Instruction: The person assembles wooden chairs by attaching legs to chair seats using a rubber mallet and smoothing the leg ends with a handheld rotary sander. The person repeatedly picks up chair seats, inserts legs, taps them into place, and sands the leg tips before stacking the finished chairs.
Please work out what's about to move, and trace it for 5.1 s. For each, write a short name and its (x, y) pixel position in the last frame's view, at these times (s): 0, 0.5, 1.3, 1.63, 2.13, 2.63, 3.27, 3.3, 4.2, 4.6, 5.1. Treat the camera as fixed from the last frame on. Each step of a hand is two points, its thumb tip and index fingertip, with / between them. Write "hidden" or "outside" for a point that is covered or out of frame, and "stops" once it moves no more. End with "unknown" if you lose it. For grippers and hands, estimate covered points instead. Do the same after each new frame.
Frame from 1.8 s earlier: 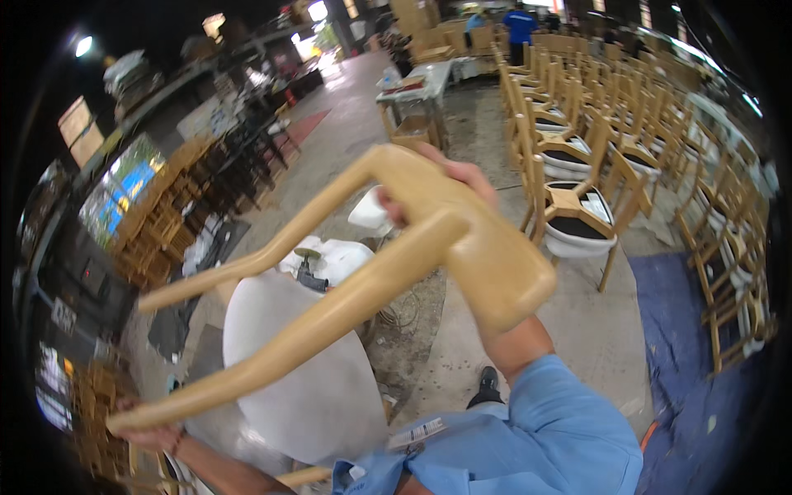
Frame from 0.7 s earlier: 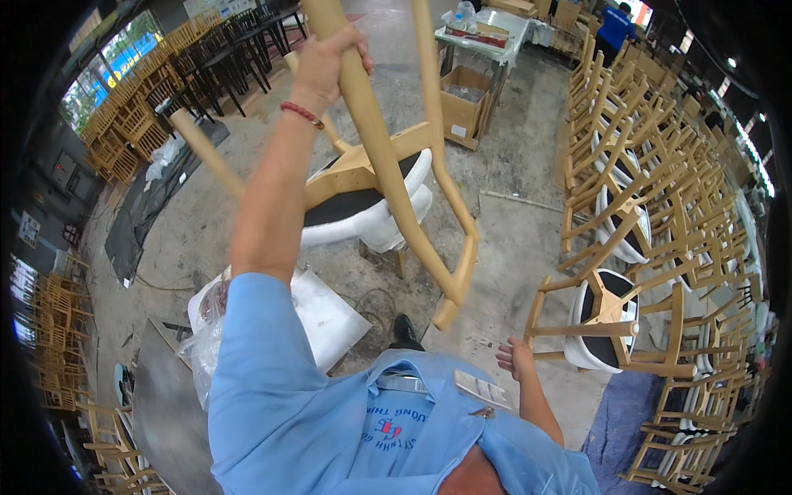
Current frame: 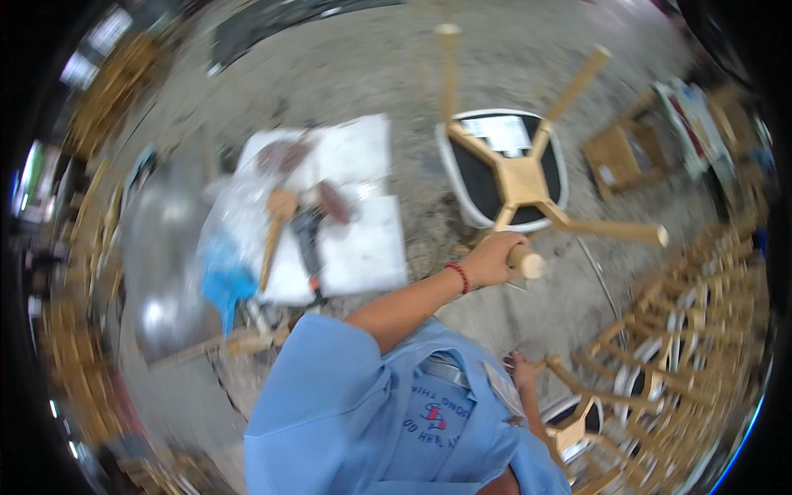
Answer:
rotary sander with green disc: (309, 233) (302, 226) (615, 268) (656, 326) (576, 296) (588, 275) (726, 327) (728, 325) (637, 47) (642, 47) (642, 40)
left hand: (520, 270)/(525, 247) (321, 262)/(304, 258) (548, 325)/(550, 287) (545, 342)/(556, 310) (533, 262)/(534, 237) (533, 263)/(532, 238) (542, 248)/(535, 243) (544, 242)/(535, 238) (595, 67)/(587, 59) (594, 75)/(585, 62) (572, 84)/(561, 70)
right hand: (514, 349)/(509, 350) (514, 357)/(510, 357) (579, 319)/(633, 236) (646, 328)/(664, 299) (577, 310)/(587, 266) (588, 290)/(600, 244) (725, 331)/(731, 316) (728, 331)/(734, 316) (635, 50)/(636, 52) (638, 46)/(642, 47) (638, 39)/(642, 38)

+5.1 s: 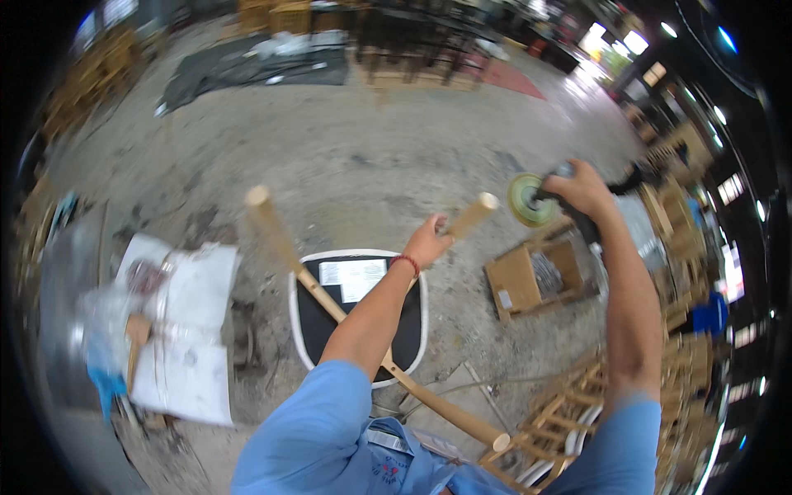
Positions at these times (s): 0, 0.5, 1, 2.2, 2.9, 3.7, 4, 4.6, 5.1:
rotary sander with green disc: (557, 186) (290, 154) (303, 138) (588, 467) (555, 456) (515, 482) (554, 452) (548, 462) (580, 466)
left hand: (451, 236)/(444, 216) (300, 208)/(285, 194) (304, 206)/(295, 194) (469, 427)/(480, 405) (479, 428)/(484, 415) (481, 427)/(487, 414) (481, 429)/(485, 414) (479, 427)/(484, 412) (497, 434)/(496, 418)
right hand: (551, 185)/(562, 178) (301, 155)/(320, 141) (308, 138)/(323, 120) (583, 463)/(601, 435) (557, 453)/(560, 432) (511, 489)/(529, 465) (552, 448)/(561, 433) (541, 462)/(560, 437) (566, 457)/(579, 433)

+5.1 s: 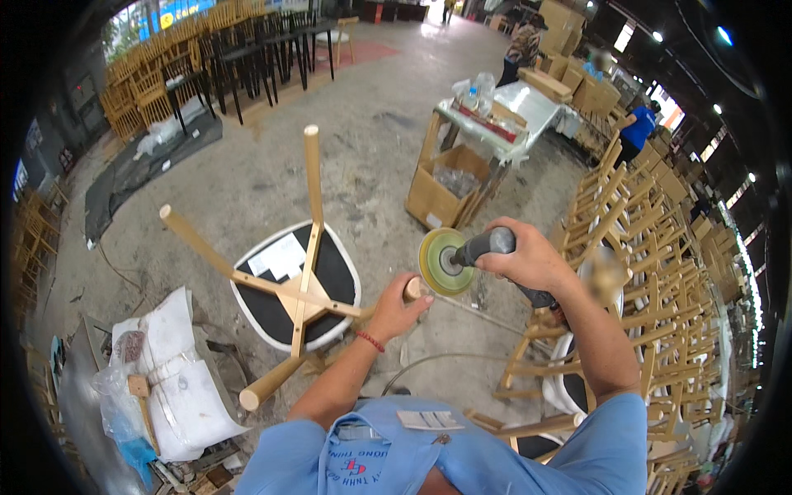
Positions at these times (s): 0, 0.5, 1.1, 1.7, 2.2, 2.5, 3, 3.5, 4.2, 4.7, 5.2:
rotary sander with green disc: (484, 247) (518, 249) (134, 390) (169, 400) (162, 401) stops
small whitish applicator bottle: hidden hidden (171, 474) (171, 479) (163, 475) (164, 476) (175, 489) (166, 487) (181, 484) (194, 458) (409, 341)
left hand: (429, 295)/(419, 282) (425, 277)/(423, 272) (256, 455)/(262, 457) (184, 483)/(181, 487) (175, 475)/(172, 477) (173, 476)/(173, 480) (182, 491)/outside (173, 491)/outside (187, 491)/(191, 484) (212, 461)/(224, 445) (299, 426)/(304, 396)
right hand: (483, 261)/(489, 238) (543, 214)/(514, 203) (135, 363)/(135, 331) (172, 392)/(173, 368) (215, 406)/(216, 391) (224, 407)/(225, 392) (238, 401)/(238, 388) (264, 403)/(264, 390) (255, 405)/(254, 395) (234, 463)/(201, 464) (405, 354)/(407, 326)

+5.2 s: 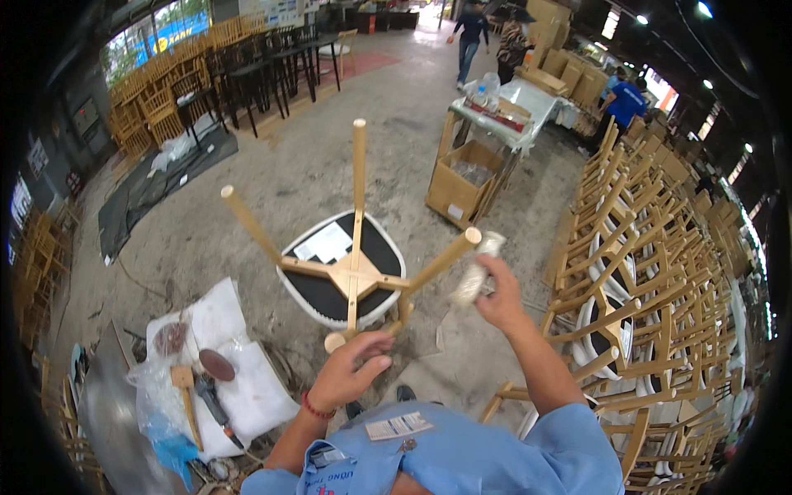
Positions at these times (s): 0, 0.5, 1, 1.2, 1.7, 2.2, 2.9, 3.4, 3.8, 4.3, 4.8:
small whitish applicator bottle: (478, 269) (514, 219) (489, 209) (480, 214) (482, 206) (503, 222) (495, 212) (354, 313) (366, 338) (374, 177) (357, 103)
left hand: (388, 363)/(387, 336) (353, 348)/(347, 332) (352, 348)/(347, 334) (352, 349)/(346, 335) (350, 350)/(345, 335) (351, 351)/(346, 336) (354, 351)/(340, 333) (367, 348)/(353, 331) (367, 351)/(354, 332) (368, 353)/(353, 334) (363, 362)/(347, 346)
right hand: (471, 288)/(474, 258) (504, 222)/(502, 216) (475, 222)/(489, 218) (467, 231)/(482, 223) (471, 218)/(483, 213) (488, 232)/(501, 229) (477, 224)/(486, 218) (347, 334)/(348, 307) (356, 357)/(355, 331) (359, 207)/(369, 199) (351, 110)/(360, 107)

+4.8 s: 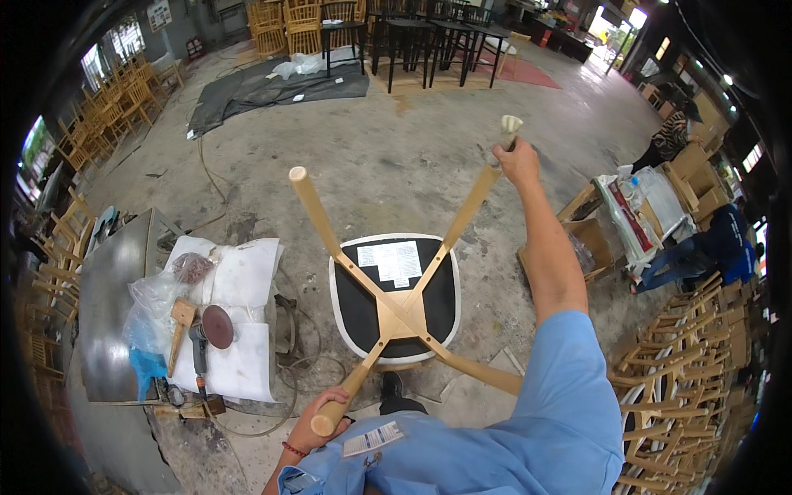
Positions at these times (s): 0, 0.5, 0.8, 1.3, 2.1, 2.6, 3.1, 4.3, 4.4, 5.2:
small whitish applicator bottle: (506, 136) (513, 142) (505, 135) (493, 124) (308, 130) (252, 200) (196, 391) (169, 396) (170, 396) hidden
left hand: (351, 424)/(345, 403) (352, 422)/(345, 401) (354, 421)/(344, 400) (357, 421)/(349, 400) (361, 416)/(352, 395) (301, 392)/(303, 379) (215, 395)/(219, 392) (182, 394)/(169, 405) (180, 395)/(171, 408) (173, 334)/(162, 322)
right hand: (495, 142)/(508, 142) (503, 147)/(513, 145) (494, 148)/(505, 143) (479, 139)/(491, 137) (296, 152)/(312, 137) (253, 219)/(250, 199) (244, 339)/(213, 329) (444, 471)/(449, 466) (445, 471)/(449, 467) (232, 388)/(238, 378)

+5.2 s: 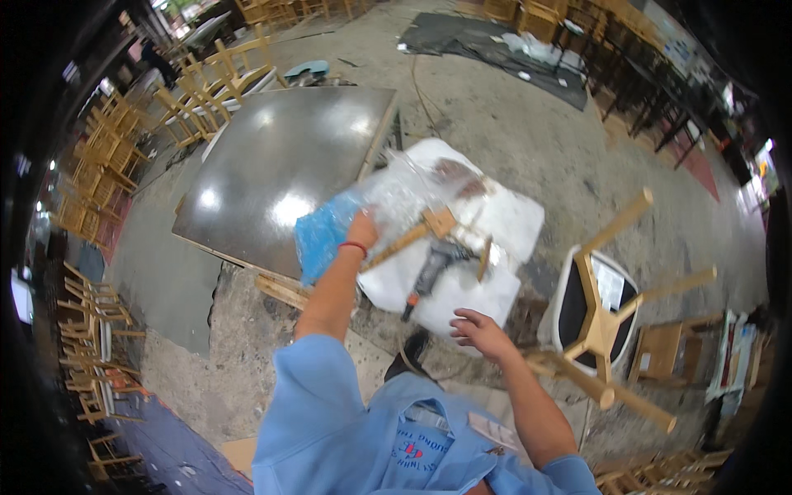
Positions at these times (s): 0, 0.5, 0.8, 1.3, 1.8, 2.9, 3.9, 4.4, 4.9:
wooden mallet: (423, 230) (439, 229) (452, 229) (497, 280) (514, 318) (630, 462) outside (664, 475) (683, 467)
clear plastic bag of white glides: (398, 198) (418, 201) (426, 195) (428, 199) (422, 192) (391, 171) stops
left hand: (393, 227)/(383, 207) (415, 227)/(415, 211) (421, 224)/(425, 219) (409, 183)/(412, 190) (396, 186)/(395, 191) (579, 475)/(578, 474) (669, 432)/(666, 430) stops
right hand: (460, 326)/(459, 316) (417, 240)/(419, 242) (448, 242)/(452, 243) (490, 319)/(497, 311) (515, 356)/(520, 340) (569, 472)/(576, 467) outside (618, 494)/(622, 491) outside/(645, 493)

